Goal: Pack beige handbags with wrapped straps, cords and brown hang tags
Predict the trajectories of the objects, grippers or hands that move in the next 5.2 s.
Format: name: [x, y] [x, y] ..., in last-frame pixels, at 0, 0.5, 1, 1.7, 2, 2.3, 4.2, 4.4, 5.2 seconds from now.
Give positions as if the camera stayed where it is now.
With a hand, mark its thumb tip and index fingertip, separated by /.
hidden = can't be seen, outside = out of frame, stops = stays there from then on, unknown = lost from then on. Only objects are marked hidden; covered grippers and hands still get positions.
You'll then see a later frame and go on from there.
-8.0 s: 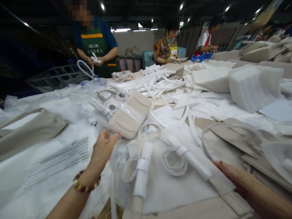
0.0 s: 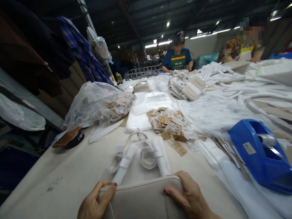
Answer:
beige handbag with wrapped straps: [142, 192] [142, 184] [145, 184] [144, 189] [140, 190] [140, 188] [142, 187] [140, 187] [135, 188]
left hand: [115, 184]/[112, 189] [124, 173]/[118, 182] unknown
right hand: [167, 186]/[173, 185] [163, 201]/[171, 196] [161, 194]/[168, 182] [167, 194]/[167, 186] [168, 193]/[168, 187] [164, 192]/[167, 186] [170, 189]/[172, 188] [172, 183]/[167, 183] [163, 186]/[162, 191]

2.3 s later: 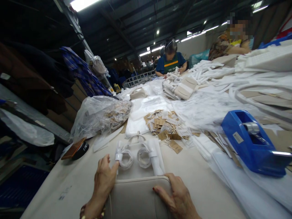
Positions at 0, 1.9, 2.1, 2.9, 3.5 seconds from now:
right hand: [158, 186]/[162, 181] [164, 183]/[165, 182] [166, 178]/[161, 178] [160, 182]/[159, 187] [169, 189]/[165, 187]

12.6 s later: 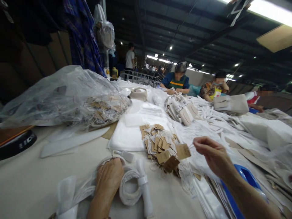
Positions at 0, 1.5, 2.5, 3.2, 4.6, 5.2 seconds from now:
beige handbag with wrapped straps: [114, 204] [116, 190] [121, 171] [113, 179] [112, 182] [115, 177]
left hand: [114, 163]/[118, 167] [113, 163]/[118, 166] [112, 160]/[119, 163] [114, 159]/[119, 156] [114, 160]/[120, 163] [113, 160]/[117, 163]
right hand: [191, 143]/[193, 144] [180, 132]/[182, 134] [152, 116]/[155, 121] [161, 126]/[163, 121] [164, 121]/[159, 119] [173, 128]/[170, 127]

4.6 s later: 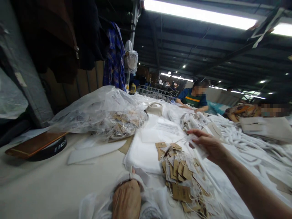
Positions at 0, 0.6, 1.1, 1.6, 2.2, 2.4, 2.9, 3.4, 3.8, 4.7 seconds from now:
beige handbag with wrapped straps: [128, 208] [131, 203] [133, 192] [133, 195] [132, 199] [131, 201] [130, 206] [129, 214] [130, 216] [129, 218]
brown hang tag with string: hidden hidden hidden hidden hidden [171, 153] [173, 145] [147, 173] [146, 179] hidden
left hand: [132, 180]/[136, 185] [131, 179]/[133, 183] [132, 181]/[136, 174] [133, 179]/[137, 177] [132, 178]/[134, 172] [132, 178]/[135, 175] [132, 177]/[137, 185] [132, 181]/[137, 169] [133, 181]/[137, 172] [131, 186]/[135, 190]
right hand: [189, 143]/[182, 139] [196, 151]/[192, 149] [166, 143]/[168, 144] [185, 129]/[185, 130] [181, 144]/[182, 146] [178, 144]/[178, 146] [179, 143]/[179, 142] [164, 149]/[161, 147] [145, 169]/[142, 157] [146, 184]/[143, 180]

